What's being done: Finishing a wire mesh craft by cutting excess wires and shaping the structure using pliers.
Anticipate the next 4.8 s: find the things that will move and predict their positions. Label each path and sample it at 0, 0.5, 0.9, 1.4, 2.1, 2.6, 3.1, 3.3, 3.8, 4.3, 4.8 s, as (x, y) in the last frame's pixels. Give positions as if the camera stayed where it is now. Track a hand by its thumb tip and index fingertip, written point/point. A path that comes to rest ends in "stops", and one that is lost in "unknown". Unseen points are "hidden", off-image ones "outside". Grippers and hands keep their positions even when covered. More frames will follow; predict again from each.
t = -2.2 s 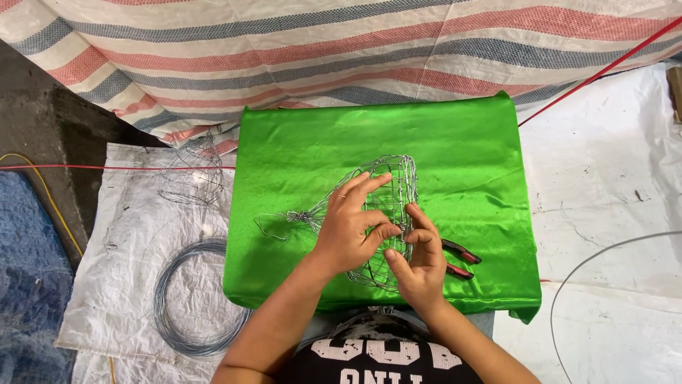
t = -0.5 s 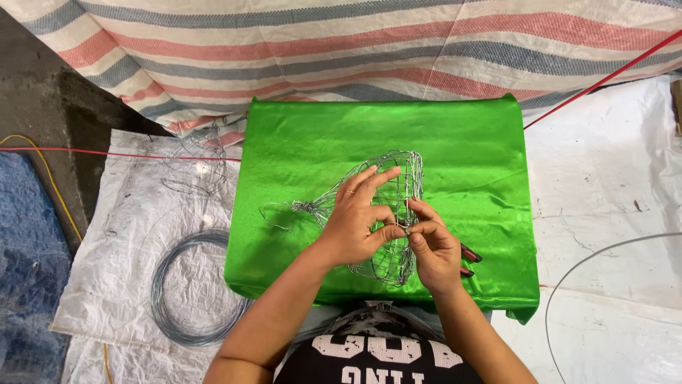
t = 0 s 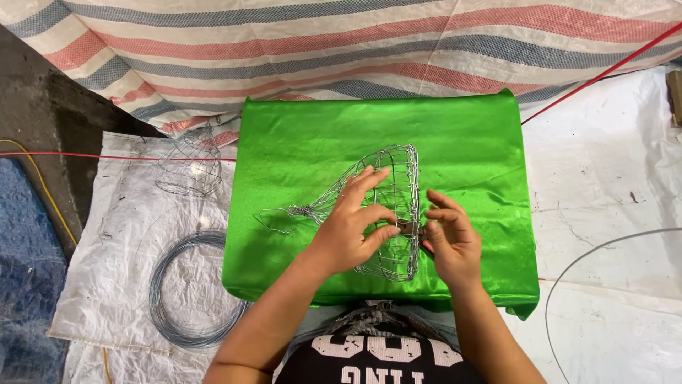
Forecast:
wire mesh cage with hook: (373, 212) (372, 208) (379, 212) (429, 190) (407, 156) (395, 161) (385, 165) (378, 166) (378, 166) (374, 170) (369, 176)
left hand: (399, 230)/(392, 221) (405, 235)/(377, 187) (411, 264)/(393, 177) (374, 297)/(363, 243) (384, 241)/(331, 158) (393, 235)/(325, 162) (381, 225)/(312, 173) (384, 227)/(319, 177) (381, 235)/(324, 183) (374, 245)/(319, 193) (356, 250)/(301, 195)
right hand: (427, 223)/(425, 217) (387, 276)/(418, 204) (408, 248)/(439, 205) (454, 261)/(505, 215) (427, 262)/(460, 209) (427, 236)/(455, 198) (416, 236)/(445, 204) (417, 237)/(452, 215) (428, 231)/(448, 200) (432, 236)/(444, 207) (417, 260)/(465, 202)

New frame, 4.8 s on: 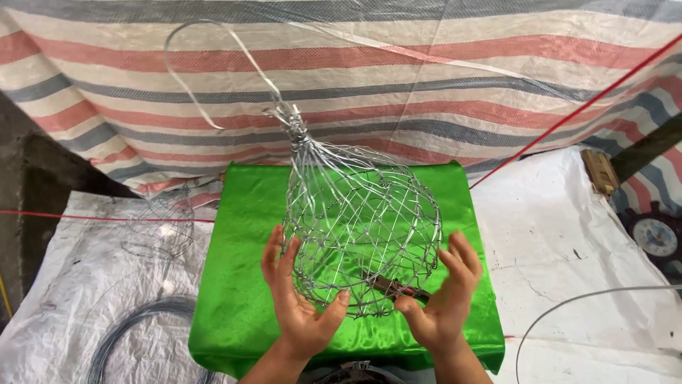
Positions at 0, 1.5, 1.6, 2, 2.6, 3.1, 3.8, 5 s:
wire mesh cage with hook: (357, 224) (359, 218) (359, 218) (368, 229) (376, 233) (382, 230) (379, 229) (375, 230)
left hand: (344, 291)/(298, 238) (351, 282)/(339, 250) (352, 283)/(340, 251) (368, 284)/(363, 249) (371, 276)/(358, 240) (372, 279)/(386, 255) (388, 285)/(398, 272) (380, 281)/(382, 260)
right hand: (399, 299)/(435, 248) (365, 290)/(435, 230) (365, 292)/(436, 231) (388, 287)/(433, 232) (398, 290)/(445, 233) (402, 289)/(450, 230) (406, 304)/(445, 229) (385, 293)/(430, 237)

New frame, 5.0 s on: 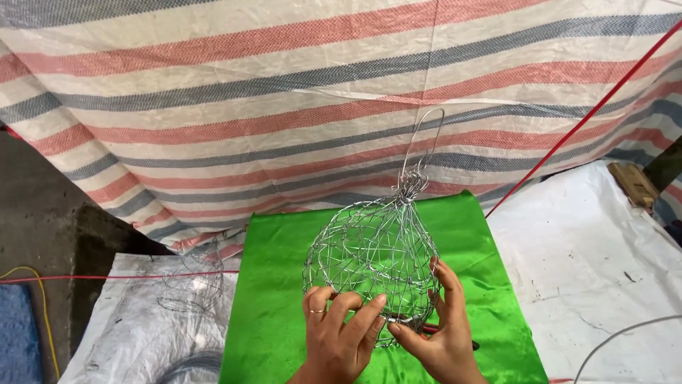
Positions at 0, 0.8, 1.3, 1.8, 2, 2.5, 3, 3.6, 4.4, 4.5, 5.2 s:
wire mesh cage with hook: (375, 265) (373, 268) (378, 275) (384, 274) (382, 274) (396, 266) (392, 278) (388, 290) (401, 277) (400, 282) (400, 286)
left hand: (383, 316)/(381, 296) (382, 312)/(382, 296) (373, 312)/(374, 293) (376, 322)/(375, 291) (360, 318)/(373, 294) (335, 305)/(334, 287) (307, 291)/(313, 261) (294, 275)/(323, 256) (372, 335)/(342, 286) (378, 342)/(349, 291) (382, 340)/(352, 291)
right hand: (394, 328)/(433, 266) (394, 335)/(434, 262) (396, 333)/(435, 264) (405, 330)/(440, 265) (406, 329)/(440, 265) (415, 320)/(456, 263) (430, 341)/(460, 267) (435, 346)/(448, 258) (481, 312)/(438, 264) stops

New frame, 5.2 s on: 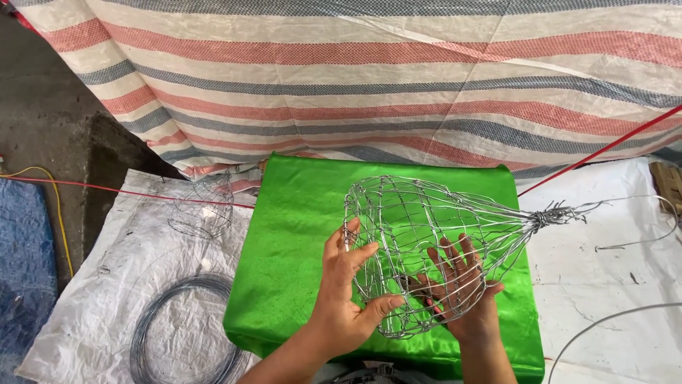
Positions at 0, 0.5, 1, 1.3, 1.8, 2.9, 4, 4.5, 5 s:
wire mesh cage with hook: (424, 251) (417, 251) (409, 250) (409, 250) (420, 254) (410, 253) (403, 259) (400, 266) (403, 272)
left hand: (403, 300)/(380, 246) (384, 290)/(373, 244) (368, 283)/(350, 256) (365, 283)/(348, 257) (372, 302)/(356, 257) (341, 271)/(353, 256) (426, 284)/(433, 267) (407, 282)/(420, 267) (410, 283)/(406, 274)
right hand: (502, 288)/(463, 235) (497, 288)/(461, 238) (484, 286)/(468, 240) (481, 284)/(472, 239) (501, 290)/(479, 235) (446, 296)/(486, 244) (418, 296)/(474, 254) (412, 293)/(466, 253) (414, 290)/(467, 247)

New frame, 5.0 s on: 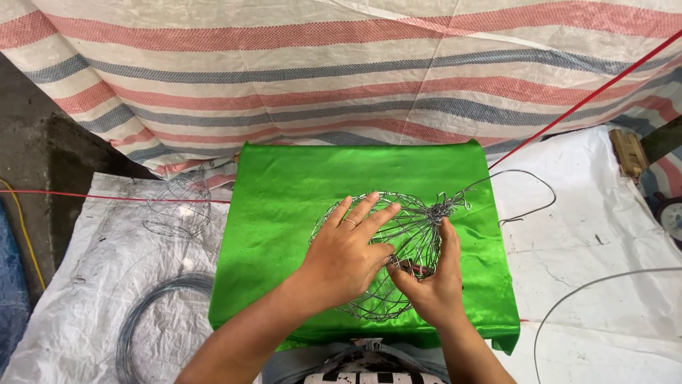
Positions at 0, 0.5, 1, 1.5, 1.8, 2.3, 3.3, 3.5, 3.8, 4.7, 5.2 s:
wire mesh cage with hook: (382, 250) (376, 246) (371, 251) (374, 257) (375, 259) (372, 248) (365, 253) (360, 252) (363, 255) stops
left hand: (388, 260)/(384, 251) (395, 251)/(389, 248) (397, 243)/(387, 247) (380, 245)/(386, 215) (374, 244)/(383, 208) (374, 244)/(385, 216) (369, 234)/(382, 199) (372, 233)/(382, 199) (364, 237)/(379, 198) (356, 250)/(375, 195) (375, 243)/(380, 195)
right hand: (395, 267)/(442, 220) (394, 269)/(436, 221) (392, 268)/(435, 223) (379, 272)/(418, 218) (379, 270)/(413, 216) (369, 263)/(408, 216) (373, 265)/(405, 209) (371, 267)/(404, 211) (373, 266)/(402, 211) (373, 266)/(400, 206) (374, 265)/(403, 204)

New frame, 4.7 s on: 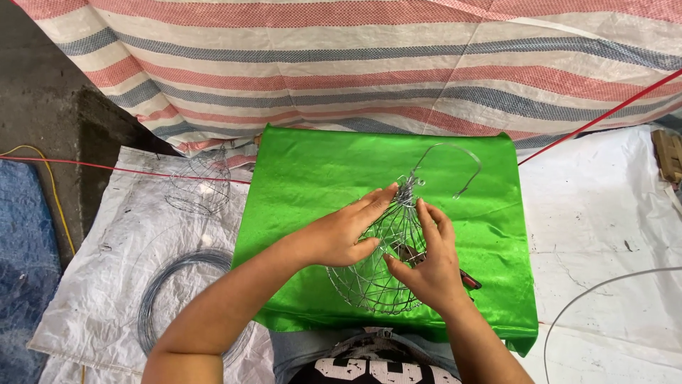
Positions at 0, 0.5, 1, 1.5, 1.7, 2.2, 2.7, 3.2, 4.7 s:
wire mesh cage with hook: (382, 250) (383, 250) (381, 247) (368, 217) (378, 221) (388, 217) (379, 200) (380, 204) (377, 192)
left hand: (371, 243)/(394, 188) (390, 237)/(399, 188) (390, 240)/(389, 178) (364, 202)/(346, 168) (365, 204)/(344, 171) (369, 207)/(343, 170) (344, 186)/(313, 157) (351, 184)/(314, 160) (316, 186)/(273, 158)
right hand: (387, 261)/(418, 200) (388, 259)/(423, 199) (391, 255)/(412, 189) (379, 247)/(396, 225) (384, 242)/(396, 225) (393, 240)/(404, 227) (394, 261)/(406, 255) (385, 247)/(396, 251) (408, 260)/(436, 212)

